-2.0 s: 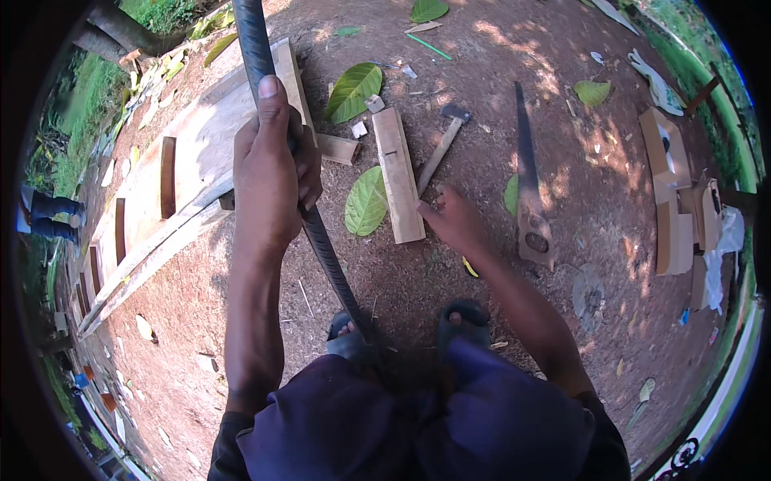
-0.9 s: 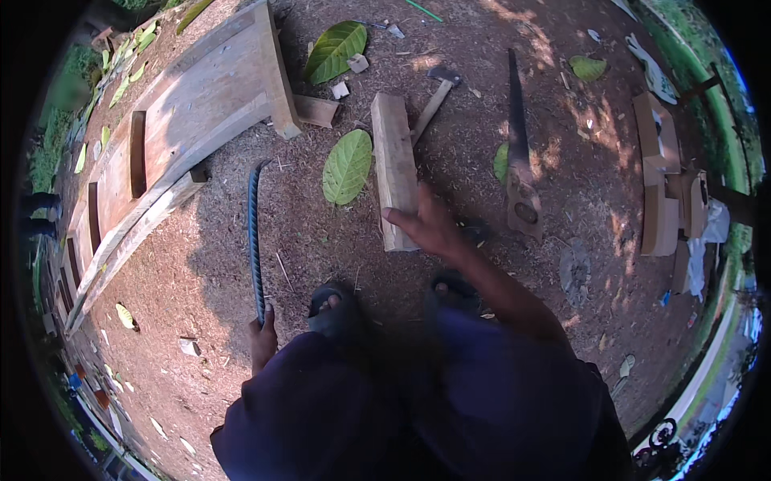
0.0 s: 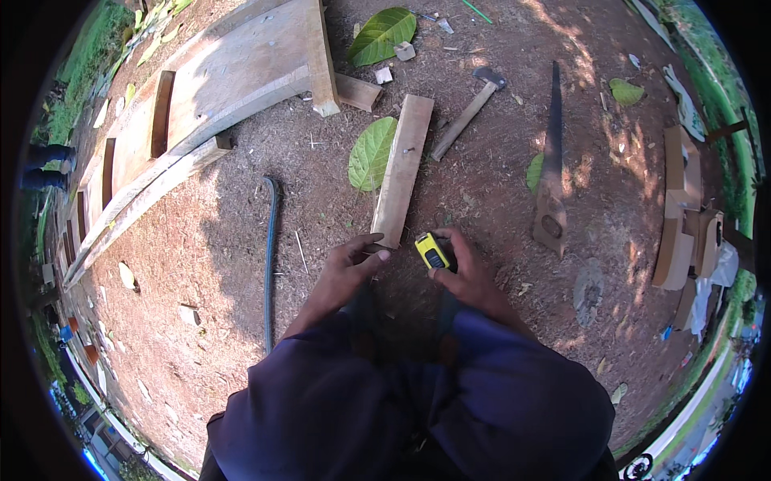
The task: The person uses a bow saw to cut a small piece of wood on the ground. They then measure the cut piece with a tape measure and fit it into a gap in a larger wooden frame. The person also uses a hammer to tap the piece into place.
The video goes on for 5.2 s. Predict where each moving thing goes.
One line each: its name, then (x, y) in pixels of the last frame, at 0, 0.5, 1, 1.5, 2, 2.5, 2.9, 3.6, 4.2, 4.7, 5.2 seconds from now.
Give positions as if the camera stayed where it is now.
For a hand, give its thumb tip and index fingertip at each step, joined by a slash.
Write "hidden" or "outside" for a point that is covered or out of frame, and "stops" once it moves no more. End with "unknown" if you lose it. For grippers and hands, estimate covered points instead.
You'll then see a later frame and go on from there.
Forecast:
yellow and black tape measure: (434, 251) (433, 292) (416, 308) (388, 282) (383, 297) (378, 302) stops
left hand: (386, 252)/(382, 243) (421, 279)/(412, 278) (383, 115)/(374, 110) (406, 162)/(403, 143) (404, 166)/(405, 146) (397, 163)/(407, 148) (401, 166)/(406, 152) stops
right hand: (434, 273)/(443, 234) (423, 306)/(424, 266) (415, 317)/(416, 285) (389, 264)/(387, 255) (382, 288)/(384, 274) (377, 296)/(381, 282) (374, 296)/(379, 287) stops

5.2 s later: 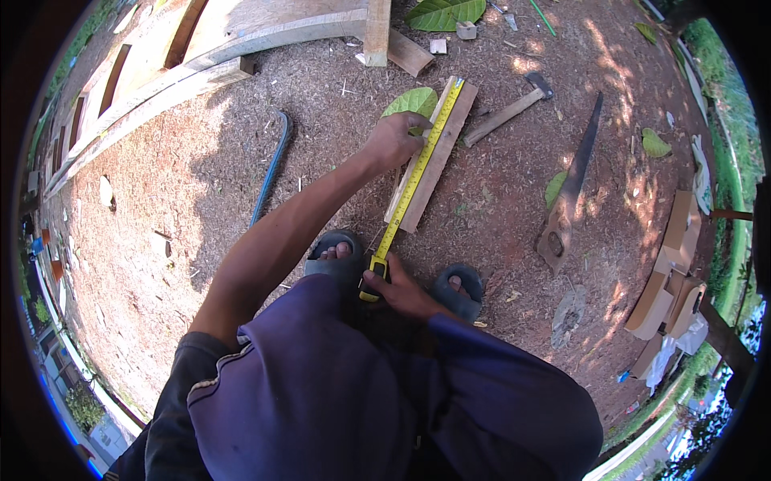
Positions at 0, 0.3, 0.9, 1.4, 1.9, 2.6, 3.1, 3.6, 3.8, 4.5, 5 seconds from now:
yellow and black tape measure: (373, 279) (373, 279) (373, 279) (374, 279) (375, 278) (402, 252) (498, 184) (515, 189) stops
left hand: (422, 143)/(428, 127) (422, 144)/(428, 128) (421, 143)/(428, 128) (422, 143)/(429, 129) (421, 143)/(429, 129) (385, 125)/(386, 119) (476, 121)/(491, 110) (372, 357)/(445, 341) (425, 332)/(476, 311) (512, 350)/(456, 284) (527, 371)/(470, 312)
right hand: (365, 272)/(372, 260) (365, 272)/(372, 258) (365, 273)/(373, 259) (365, 272)/(373, 259) (367, 270)/(374, 258) (389, 255)/(412, 222) (482, 198)/(518, 181) (601, 47)/(600, 38) unknown

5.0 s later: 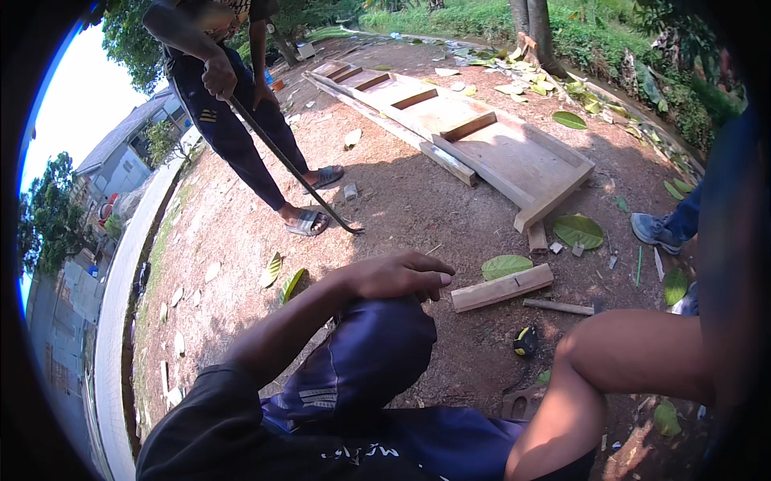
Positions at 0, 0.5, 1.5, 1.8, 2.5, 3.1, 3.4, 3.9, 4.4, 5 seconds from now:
left hand: (447, 284)/(449, 277) (350, 307)/(344, 281) (404, 348)/(397, 320) (412, 372)/(417, 349) (409, 359)/(420, 338) (376, 353)/(391, 330) (387, 362)/(398, 340) (408, 371)/(417, 352) (405, 378)/(420, 358) (411, 393)/(429, 369)
right hand: (646, 205)/(665, 115) (631, 208)/(651, 125) (598, 169)/(624, 50) outside (572, 221)/(582, 217) (581, 247)/(586, 247) (535, 290)/(542, 290) (523, 291)/(527, 286) (524, 288)/(524, 284) (529, 291)/(531, 290)

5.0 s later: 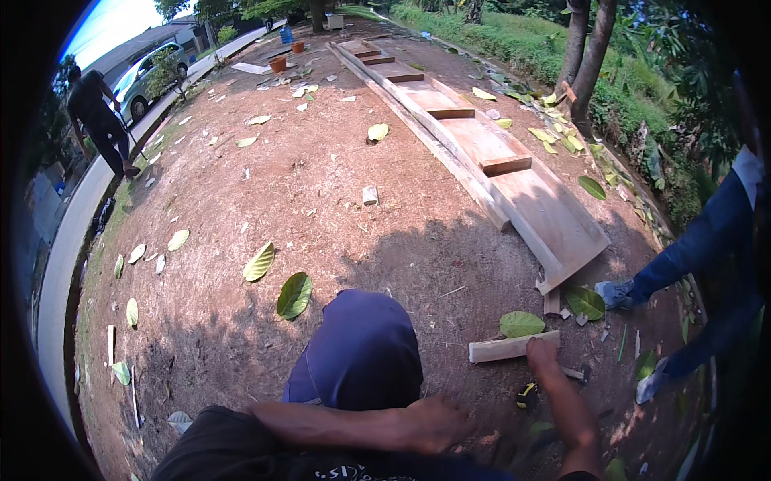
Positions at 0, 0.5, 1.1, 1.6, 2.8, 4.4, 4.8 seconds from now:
short wooden block with nail: (514, 348) (505, 353) (475, 362) (464, 361) (541, 298) (482, 390) (470, 349)
left hand: (455, 450)/(467, 426) (446, 444)/(462, 419) (468, 439)/(476, 407) (365, 314)/(357, 292) (531, 291)/(505, 286) (486, 401)/(488, 393) (481, 355)/(476, 349)
right hand: (532, 346)/(532, 345) (524, 356)/(524, 352) (485, 368)/(488, 363) (481, 379)/(483, 347) (523, 326)/(552, 310) (475, 426)/(475, 426) (524, 417)/(535, 418)

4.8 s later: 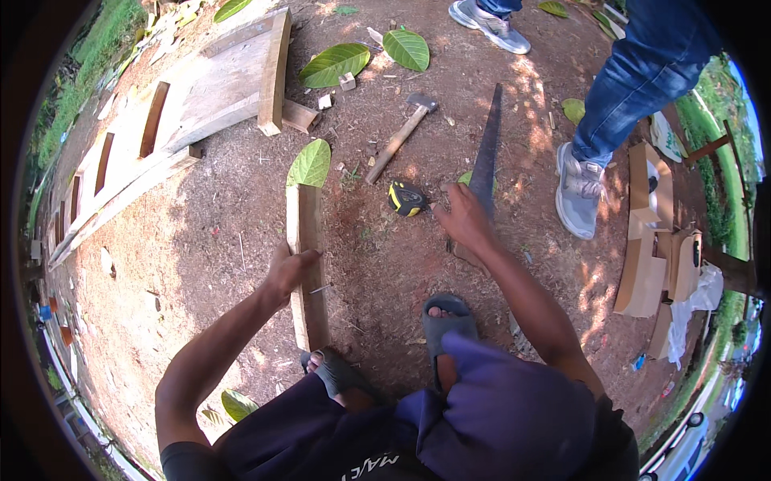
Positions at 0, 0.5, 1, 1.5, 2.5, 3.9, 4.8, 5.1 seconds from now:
short wooden block with nail: (306, 267) (313, 256) (315, 266) (314, 261) (315, 238) (296, 231) (297, 247) (298, 241)
wooden-handled hatchet hammer: (399, 139) (399, 139) (399, 139) (399, 139) (399, 139) (376, 164) (423, 107) (341, 249)
smooth yellow-green leaf: hidden (596, 44) (596, 44) (533, 172) (527, 183) stops
left hand: (320, 251)/(315, 247) (325, 240)/(323, 238) (322, 230)/(327, 249) (300, 214)/(324, 228) (283, 205)/(304, 215) (286, 261)/(271, 255) (292, 288)/(269, 275) (294, 281)/(269, 267)
right hand: (438, 206)/(447, 189) (444, 226)/(453, 214) (432, 215)/(440, 203) (501, 198)/(529, 177) (435, 194)/(447, 179) (393, 169)/(392, 184) (436, 106)/(413, 125) (360, 254)/(369, 261)

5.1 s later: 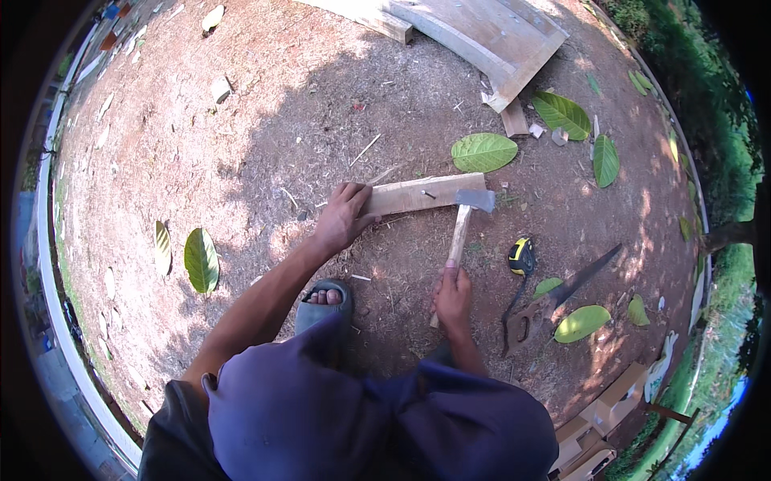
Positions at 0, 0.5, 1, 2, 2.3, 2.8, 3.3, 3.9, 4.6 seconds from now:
wooden-handled hatchet hammer: (458, 244) (480, 233) (488, 229) (475, 234) (689, 349) (700, 332) (655, 385) (483, 257) (486, 244)
right hand: (461, 260)/(455, 268) (472, 250)/(467, 257) (472, 250)/(473, 257) (464, 247)/(467, 255) (612, 305)/(579, 267) (618, 291)/(595, 248) (576, 319)/(557, 271) (483, 289)/(485, 270) (475, 275)/(478, 282)

